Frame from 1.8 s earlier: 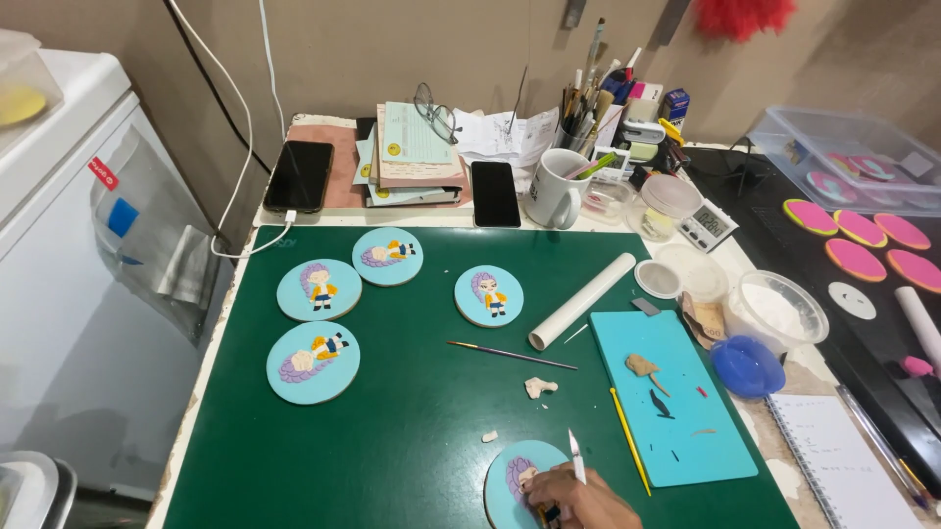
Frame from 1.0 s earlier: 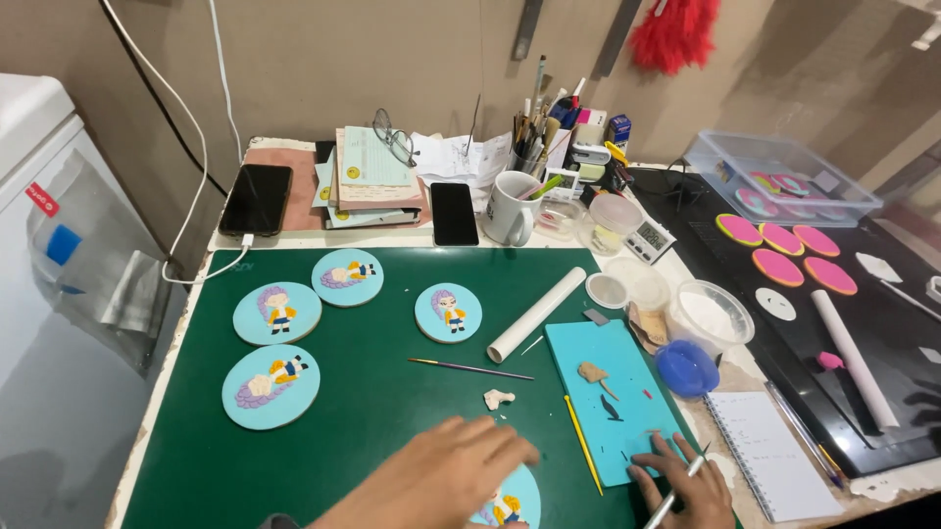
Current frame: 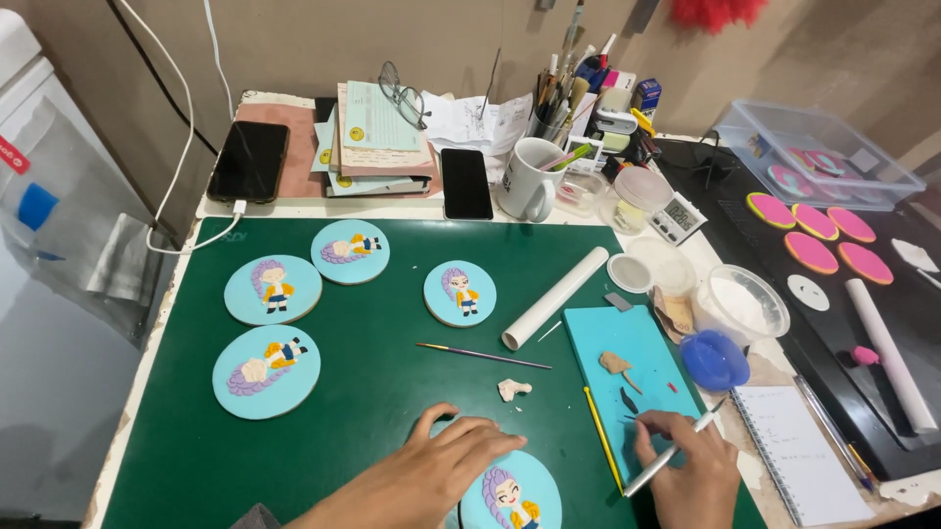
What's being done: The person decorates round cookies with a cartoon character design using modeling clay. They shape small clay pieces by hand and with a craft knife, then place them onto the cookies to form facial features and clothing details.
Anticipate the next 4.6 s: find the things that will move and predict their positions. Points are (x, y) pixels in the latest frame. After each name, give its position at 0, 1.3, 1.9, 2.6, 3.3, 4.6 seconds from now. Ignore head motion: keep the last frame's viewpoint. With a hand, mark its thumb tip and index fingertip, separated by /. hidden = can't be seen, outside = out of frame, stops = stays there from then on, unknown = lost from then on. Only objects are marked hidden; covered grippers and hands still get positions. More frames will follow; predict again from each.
silver craft knife: (673, 450) (556, 416) (552, 424) (564, 414) (667, 417) (652, 455)
round blue cookie with purple-haired character: (460, 294) (460, 294) (460, 294) (460, 294) (565, 345) (590, 375)
left hand: (468, 496)/(518, 446) (517, 403)/(513, 397) (517, 403)/(510, 400) (483, 339)/(480, 309) (574, 406)/(560, 314) (606, 435)/(600, 381)
right hand: (638, 430)/(637, 426) (526, 410)/(528, 409) (527, 412)/(524, 411) (533, 409)/(526, 401) (717, 474)/(682, 408) (638, 446)/(642, 431)

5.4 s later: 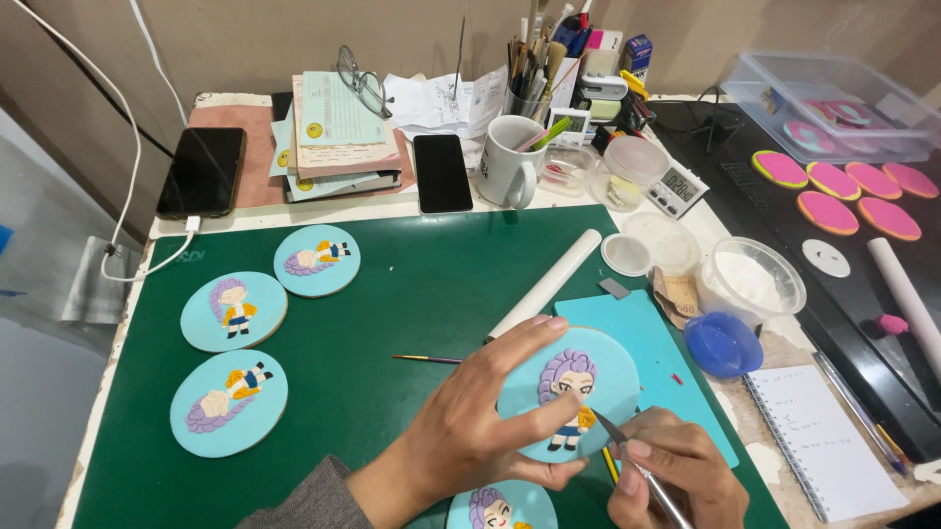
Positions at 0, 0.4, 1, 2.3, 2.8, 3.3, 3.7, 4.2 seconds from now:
silver craft knife: (648, 476) (658, 475) (665, 470) (535, 441) (541, 444) (548, 454) (545, 459) (545, 464)
round blue cookie with purple-haired character: (569, 394) (569, 394) (559, 387) (421, 301) stops
left hand: (591, 459)/(577, 401) (592, 464)/(570, 409) (579, 451)/(549, 408) (469, 420)/(476, 398) (489, 425)/(492, 409) (493, 408)/(497, 405) stops
right hand: (629, 465)/(632, 447) (643, 463)/(650, 449) (646, 459)/(659, 437) (508, 415)/(502, 412) (506, 416)/(502, 406) (502, 424)/(495, 409) stops

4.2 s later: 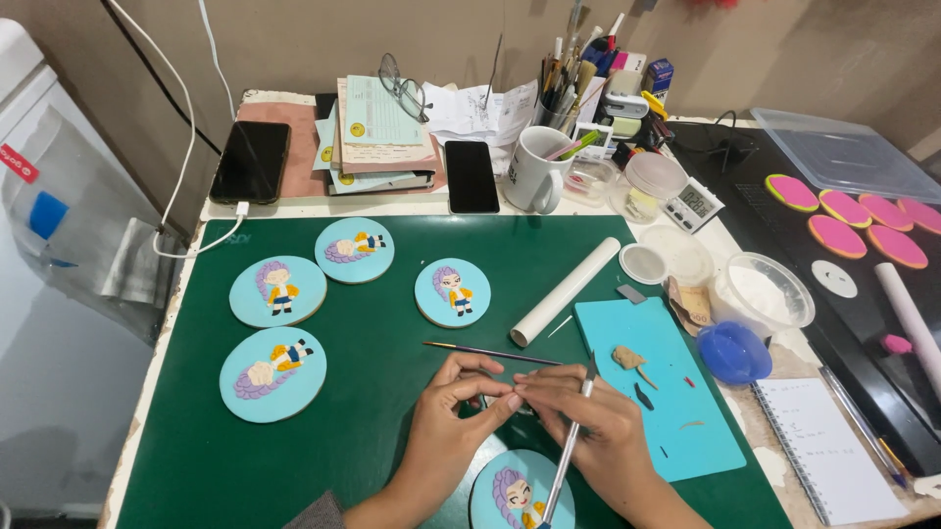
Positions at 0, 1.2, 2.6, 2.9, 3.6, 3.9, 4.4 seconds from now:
right hand: (529, 405)/(518, 390) (526, 407)/(523, 392) (528, 407)/(532, 408) (530, 405)/(530, 403) stops

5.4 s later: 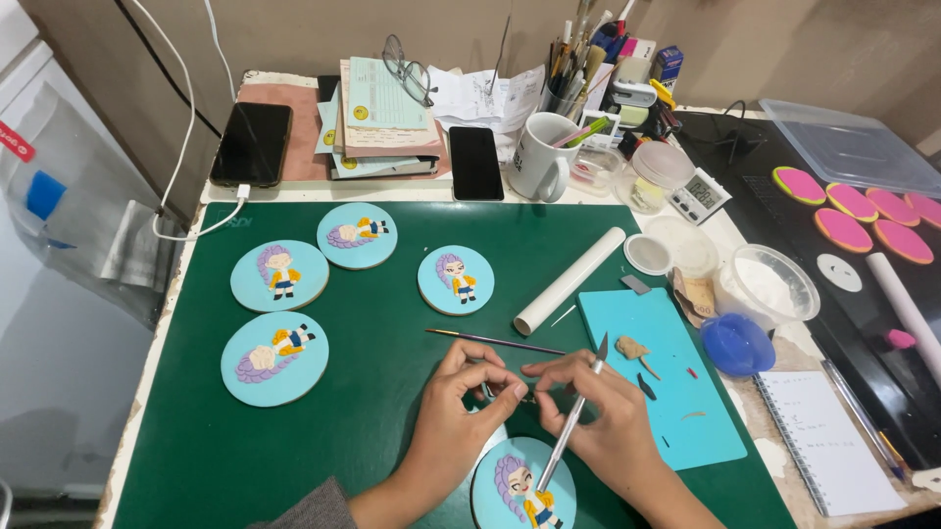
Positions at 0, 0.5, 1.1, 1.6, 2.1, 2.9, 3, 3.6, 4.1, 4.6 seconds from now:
silver craft knife: (573, 414) (574, 420) (575, 419) (593, 423) (590, 483) (582, 485) (581, 485) (598, 490) (600, 491) (698, 495)
left hand: (521, 385)/(525, 389) (519, 385)/(521, 387) (518, 385)/(523, 385) (511, 380)/(522, 377) (514, 379)/(520, 377) (515, 379)/(521, 375) (513, 378)/(520, 372) (497, 381)/(498, 382) stops
right hand: (536, 393)/(541, 394) (534, 395)/(532, 387) (532, 395)/(534, 386) (558, 393)/(557, 400) (535, 484)/(535, 481) (540, 484)/(525, 489) (541, 484)/(525, 489) (561, 474)/(537, 487) (557, 477)/(533, 494) (681, 414)/(660, 410)

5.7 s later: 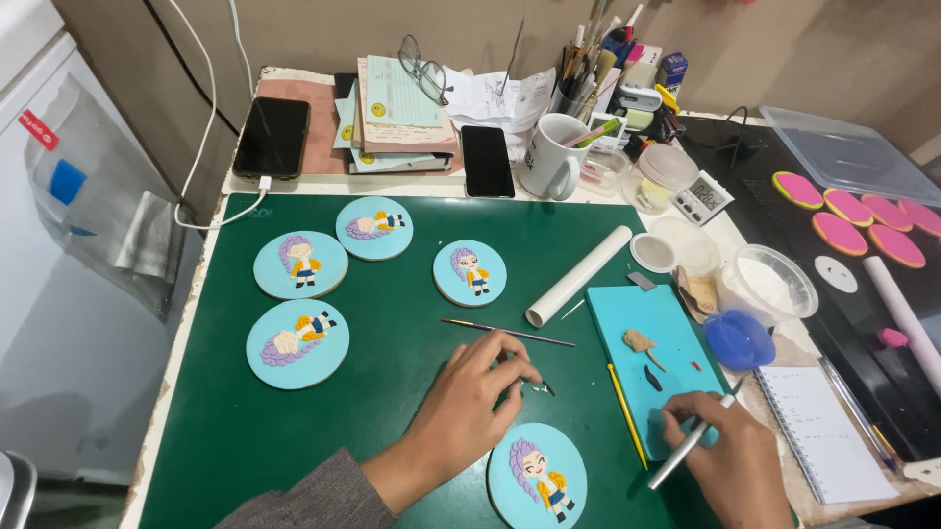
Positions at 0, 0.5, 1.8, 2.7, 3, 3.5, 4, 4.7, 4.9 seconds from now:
silver craft knife: (695, 433) (579, 414) (588, 432) (591, 434) (590, 438) (592, 438) (594, 438) (594, 437) (597, 430)
left hand: (514, 384)/(534, 385) (513, 384)/(530, 383) (542, 392)/(544, 398) (544, 392)/(550, 401) (552, 400)/(552, 400) (546, 394)/(549, 393) (549, 391)/(549, 387) (552, 397)/(550, 391) (545, 387)/(548, 388)
right hand: (663, 422)/(662, 415) (556, 399)/(553, 393) (542, 408)/(544, 390) (546, 409)/(548, 390) (557, 403)/(552, 392) (554, 406)/(552, 386) (559, 402)/(552, 389) (553, 403)/(551, 392) (555, 400)/(555, 383)

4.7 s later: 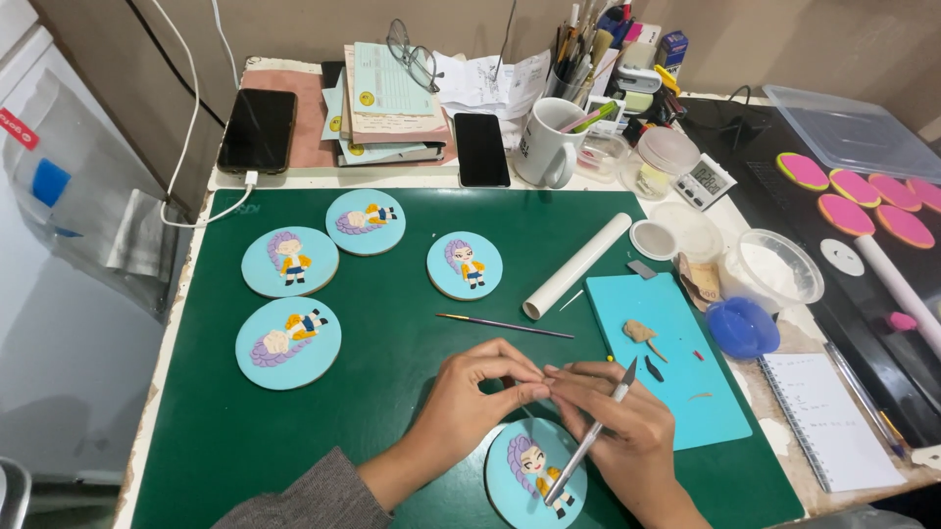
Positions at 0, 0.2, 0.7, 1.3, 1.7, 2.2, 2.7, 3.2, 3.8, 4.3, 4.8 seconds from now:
left hand: (550, 391)/(547, 385) (542, 381)/(546, 382) (546, 385)/(548, 385) (544, 385)/(547, 387) (545, 386)/(549, 385) (544, 384)/(546, 385) (545, 388)/(547, 388) (539, 380)/(541, 383) (522, 382)/(521, 396) (528, 390)/(523, 405) (537, 407)/(529, 419)

